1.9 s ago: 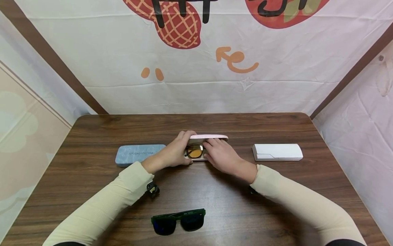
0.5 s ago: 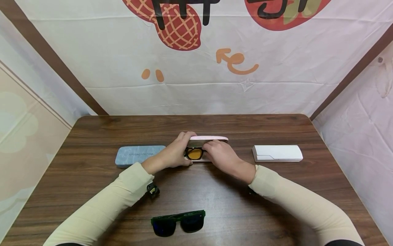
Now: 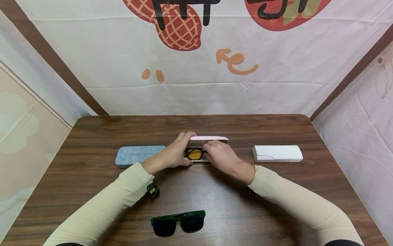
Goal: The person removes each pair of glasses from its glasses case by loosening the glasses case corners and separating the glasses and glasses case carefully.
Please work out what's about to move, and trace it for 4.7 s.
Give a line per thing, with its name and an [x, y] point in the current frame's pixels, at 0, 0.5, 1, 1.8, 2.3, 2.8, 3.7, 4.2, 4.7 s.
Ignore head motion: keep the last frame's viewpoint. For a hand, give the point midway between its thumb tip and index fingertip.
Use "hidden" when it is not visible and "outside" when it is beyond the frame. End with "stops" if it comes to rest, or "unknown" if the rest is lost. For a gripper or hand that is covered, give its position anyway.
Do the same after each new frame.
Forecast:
sunglasses with amber lenses: [204, 153] [204, 153] [205, 152] [208, 152] [212, 157] [212, 164] [219, 178] [227, 184] [233, 194]
right hand: [197, 153] [197, 154] [198, 152] [202, 152] [205, 157] [206, 163] [215, 177] [222, 182] [227, 193]

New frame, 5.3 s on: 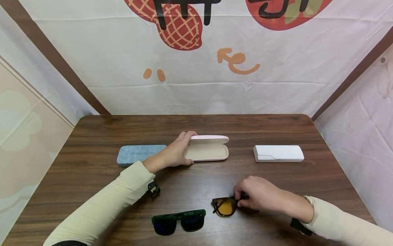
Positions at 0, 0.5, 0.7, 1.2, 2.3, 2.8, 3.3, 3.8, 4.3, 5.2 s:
right hand: [231, 204] [231, 209] [232, 210] [233, 210] [228, 208] [222, 201] [215, 193] [212, 183] [211, 174] [214, 157]

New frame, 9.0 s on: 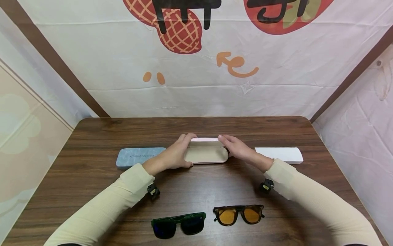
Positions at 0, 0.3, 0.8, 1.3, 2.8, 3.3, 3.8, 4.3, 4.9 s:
right hand: [211, 137] [209, 138] [207, 138] [206, 139] [206, 143] [207, 155] stops

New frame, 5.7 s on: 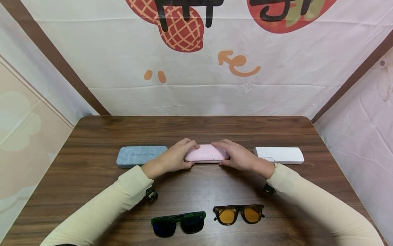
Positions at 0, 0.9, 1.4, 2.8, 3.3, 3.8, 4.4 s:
left hand: [189, 155] [185, 156] [187, 155] [204, 147] unknown
right hand: [207, 153] [204, 154] [204, 154] [214, 148] unknown

